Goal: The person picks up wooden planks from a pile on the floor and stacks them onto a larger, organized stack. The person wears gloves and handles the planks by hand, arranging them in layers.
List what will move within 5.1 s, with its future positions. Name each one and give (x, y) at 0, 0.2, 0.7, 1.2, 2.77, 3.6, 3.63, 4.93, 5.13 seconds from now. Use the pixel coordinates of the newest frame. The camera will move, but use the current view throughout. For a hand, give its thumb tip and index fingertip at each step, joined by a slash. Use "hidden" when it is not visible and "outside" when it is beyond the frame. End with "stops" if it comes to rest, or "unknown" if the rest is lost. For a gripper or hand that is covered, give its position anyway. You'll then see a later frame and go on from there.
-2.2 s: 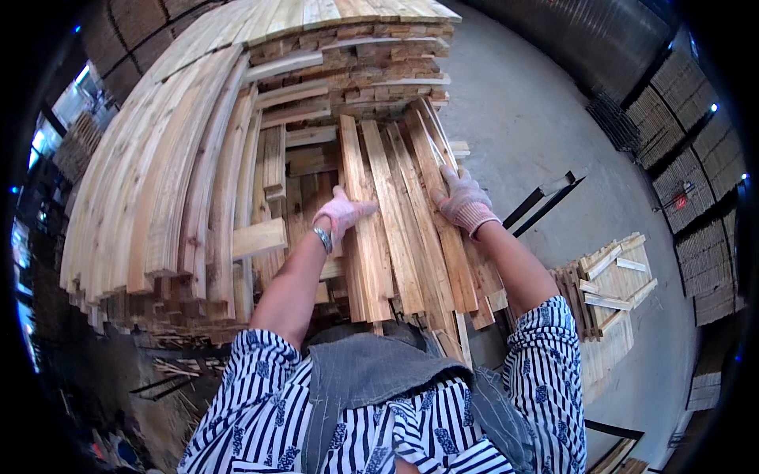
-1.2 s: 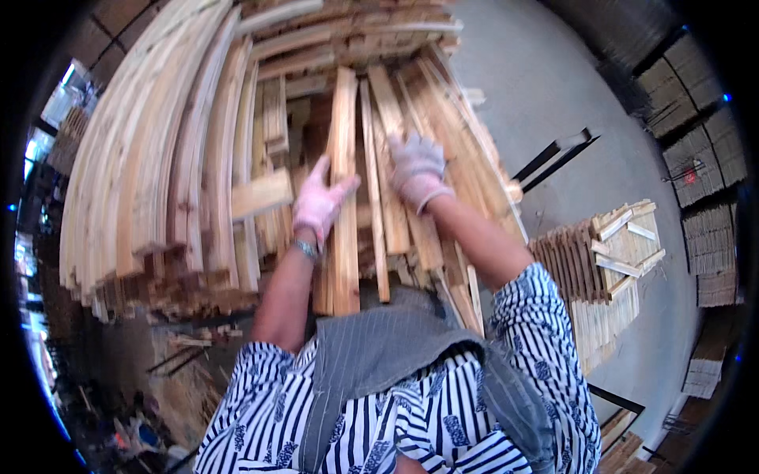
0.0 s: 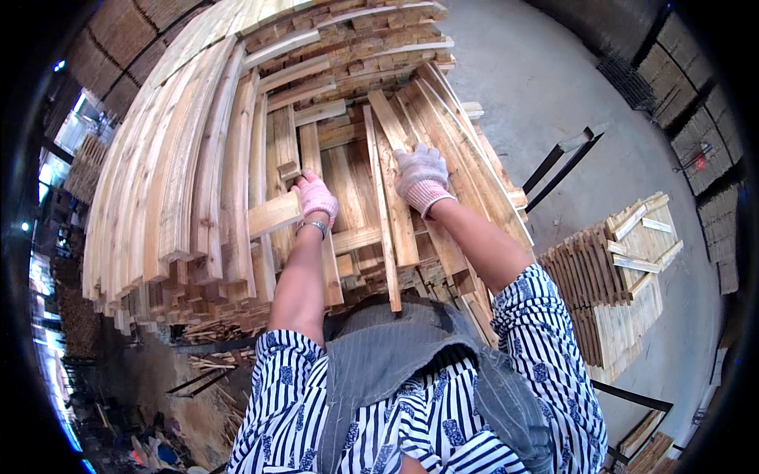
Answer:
long pale wooden plank: (318, 207) (319, 204) (314, 205) (309, 200) (315, 186) stops
wide pale wooden plank: (414, 178) (410, 185) (362, 197) (356, 197) (341, 183) stops
thin reddish wooden plank: (383, 207) (383, 207) (374, 219) (369, 228) hidden hidden hidden hidden hidden
tan wooden plank: (396, 190) (396, 190) (396, 190) (396, 190) (412, 185) (453, 175) (453, 175) (374, 195) (370, 188)
white-edged wooden plank: hidden hidden hidden hidden hidden (469, 157) (467, 157) (389, 183) (383, 182)
left hand: (327, 201)/(307, 172) (326, 211)/(314, 178) (335, 194)/(321, 172) (329, 286)/(319, 262) (352, 280)/(343, 247) (394, 299)/(383, 250) (392, 301)/(383, 253) (377, 292)/(369, 237) (380, 285)/(372, 236)
right hand: (405, 173)/(402, 155) (394, 167)/(397, 146) (346, 183)/(354, 167) (343, 185)/(356, 170) (398, 171)/(392, 149) (436, 173)/(441, 136) (435, 173)/(437, 136) (354, 178)/(370, 157) (367, 167)/(374, 146)

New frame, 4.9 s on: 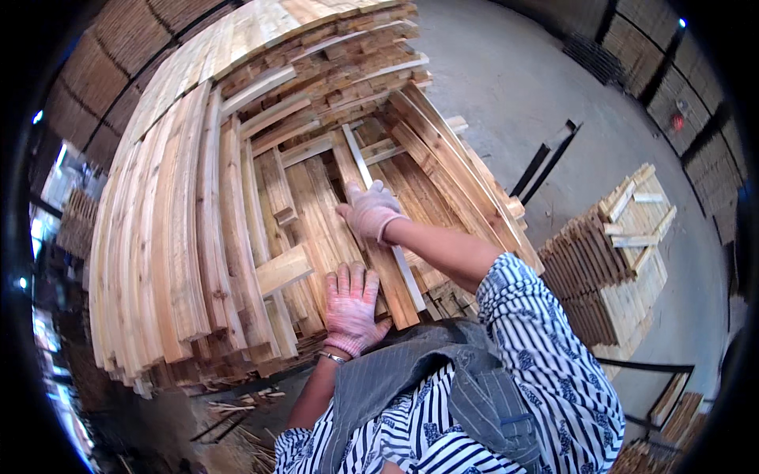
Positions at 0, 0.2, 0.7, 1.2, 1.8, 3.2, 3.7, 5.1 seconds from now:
tan wooden plank: (370, 231) (363, 225) (356, 218) (356, 218) hidden hidden hidden hidden
white-edged wooden plank: (381, 213) (372, 213) (449, 203) (413, 190) (358, 209) (365, 223) stops
knotty reddish wooden plank: hidden hidden hidden hidden (445, 176) (394, 212) stops
left hand: (388, 323)/(371, 271) (390, 316)/(374, 271) (419, 318)/(400, 283) (399, 299)/(386, 254) (365, 276)/(352, 249) (373, 274)/(359, 245) (369, 270)/(356, 244) (377, 274)/(366, 246)
right hand: (344, 214)/(356, 189) (355, 200)/(358, 177) (435, 200)/(419, 170) (392, 183)/(397, 156) (347, 204)/(353, 174) (373, 214)/(392, 188) (375, 211)/(390, 183) (376, 205)/(384, 177)

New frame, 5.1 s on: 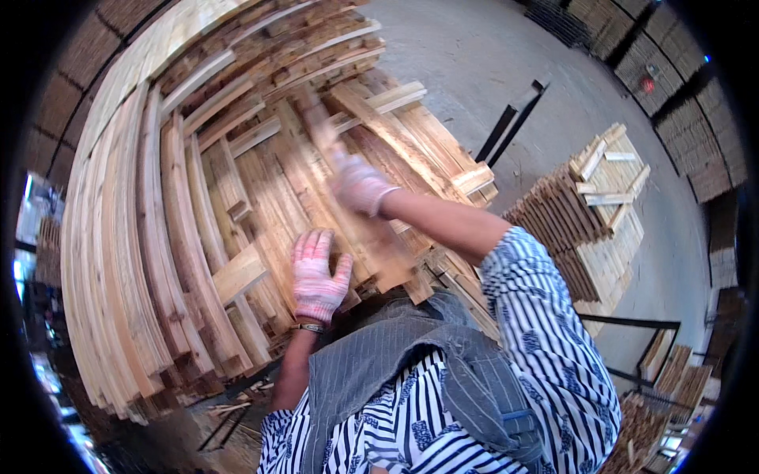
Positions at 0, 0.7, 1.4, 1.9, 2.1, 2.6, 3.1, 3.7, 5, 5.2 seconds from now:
knotty reddish wooden plank: (353, 190) (367, 186) (372, 200) (375, 183) (375, 183) (375, 183) hidden hidden hidden hidden
bundle of wooden planks: hidden hidden hidden (413, 344) (413, 344) (413, 344) (413, 344) (413, 344) (395, 339) (400, 337)
left hand: (344, 258)/(328, 231) (339, 255)/(323, 231) (333, 264)/(326, 242) (336, 341)/(341, 323) (330, 337)/(327, 316) (340, 332)/(340, 305) (354, 364)/(369, 343) (375, 341)/(377, 350) (363, 342)/(375, 347) (374, 339)/(385, 344)
right hand: (335, 185)/(341, 154) (353, 170)/(348, 141) (398, 239)/(412, 213) (338, 266)/(358, 238) (318, 293)/(339, 273) (372, 355)/(382, 345) (422, 401)/(415, 403) (467, 381)/(467, 384) (419, 360)/(424, 363) (408, 336)/(409, 339)

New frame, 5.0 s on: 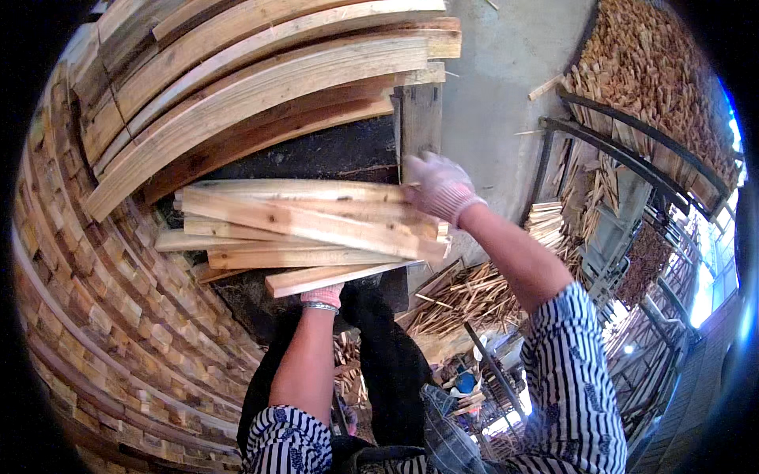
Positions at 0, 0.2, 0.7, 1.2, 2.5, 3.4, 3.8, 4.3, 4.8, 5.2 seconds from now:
bundle of wooden planks: (308, 231) (306, 222) (291, 236) (338, 279) (333, 281) (343, 390) hidden hidden hidden hidden
left hand: (300, 260)/(319, 238) (298, 247)/(321, 223) (298, 254)/(318, 238) (296, 272)/(309, 261) (307, 301)/(321, 271) (291, 316)/(327, 309) outside unknown
right hand: (400, 184)/(412, 168) (316, 187)/(332, 174) (305, 211)/(329, 195) (338, 278)/(340, 246) (344, 272)/(335, 247) (320, 321)/(323, 305) outside/(505, 423) unknown

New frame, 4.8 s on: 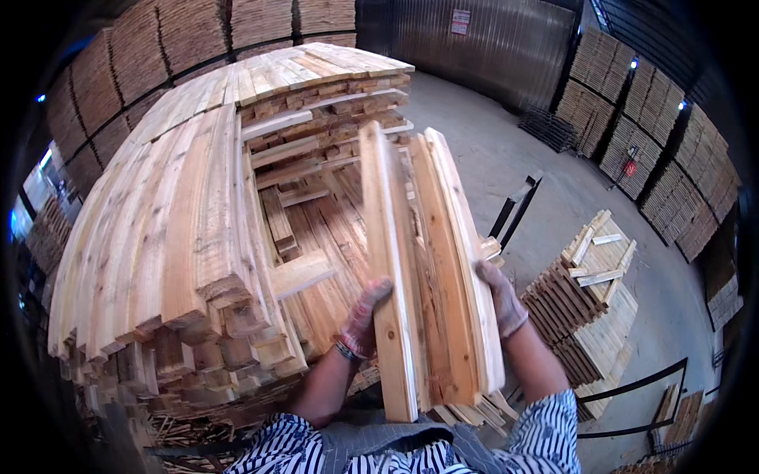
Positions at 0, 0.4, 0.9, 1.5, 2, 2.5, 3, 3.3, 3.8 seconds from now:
bundle of wooden planks: (429, 273) (389, 267) (359, 285) (360, 283) (361, 287) (361, 286) (360, 284) (361, 287) (365, 283)
smooth light wooden plank: hidden hidden hidden (468, 202) (474, 183) stops
knotty orange wooden plank: hidden (439, 231) (408, 242) (423, 240) (423, 240) (416, 239) stops
left hand: (386, 280)/(403, 280) (335, 272)/(358, 266) (322, 279)/(344, 269) (318, 282)/(338, 272) (322, 284)/(337, 278) (321, 282)/(342, 275) (325, 280)/(339, 272) (324, 280)/(339, 274) (330, 278)/(348, 271)
right hand: (481, 263)/(456, 259) (441, 219)/(431, 231) (400, 232)/(411, 206) (446, 216)/(457, 193) (405, 228)/(426, 202) (400, 223)/(410, 202) (404, 216)/(414, 214) (402, 218)/(417, 203) (405, 220)/(411, 214)

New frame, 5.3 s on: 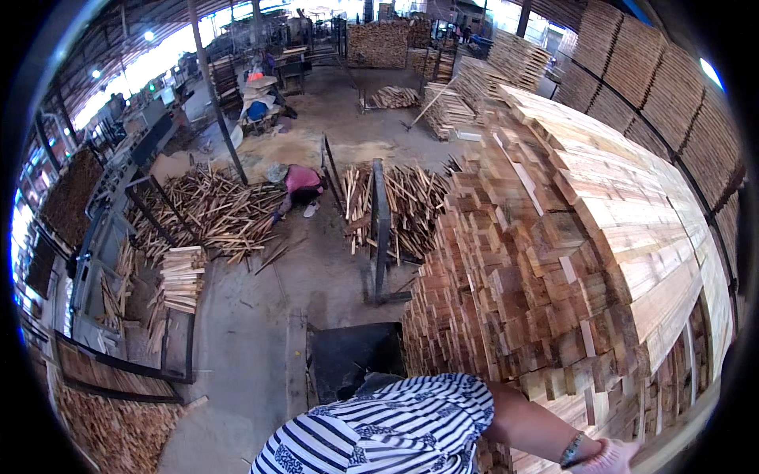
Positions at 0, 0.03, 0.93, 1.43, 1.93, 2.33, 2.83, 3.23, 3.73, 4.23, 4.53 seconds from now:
bundle of wooden planks: hidden hidden (635, 421) (559, 448) (568, 455) outside outside outside outside outside outside
left hand: outside/(633, 464) outside/(640, 461) outside/(621, 465) (587, 433)/(579, 439) (594, 445)/(587, 449) outside (533, 461)/(563, 445) (539, 454)/(565, 438) (545, 469)/(567, 455) (506, 428)/(530, 438) (482, 425)/(512, 428)
right hand: outside outside outside/(593, 470) outside outside outside outside outside outside outside outside

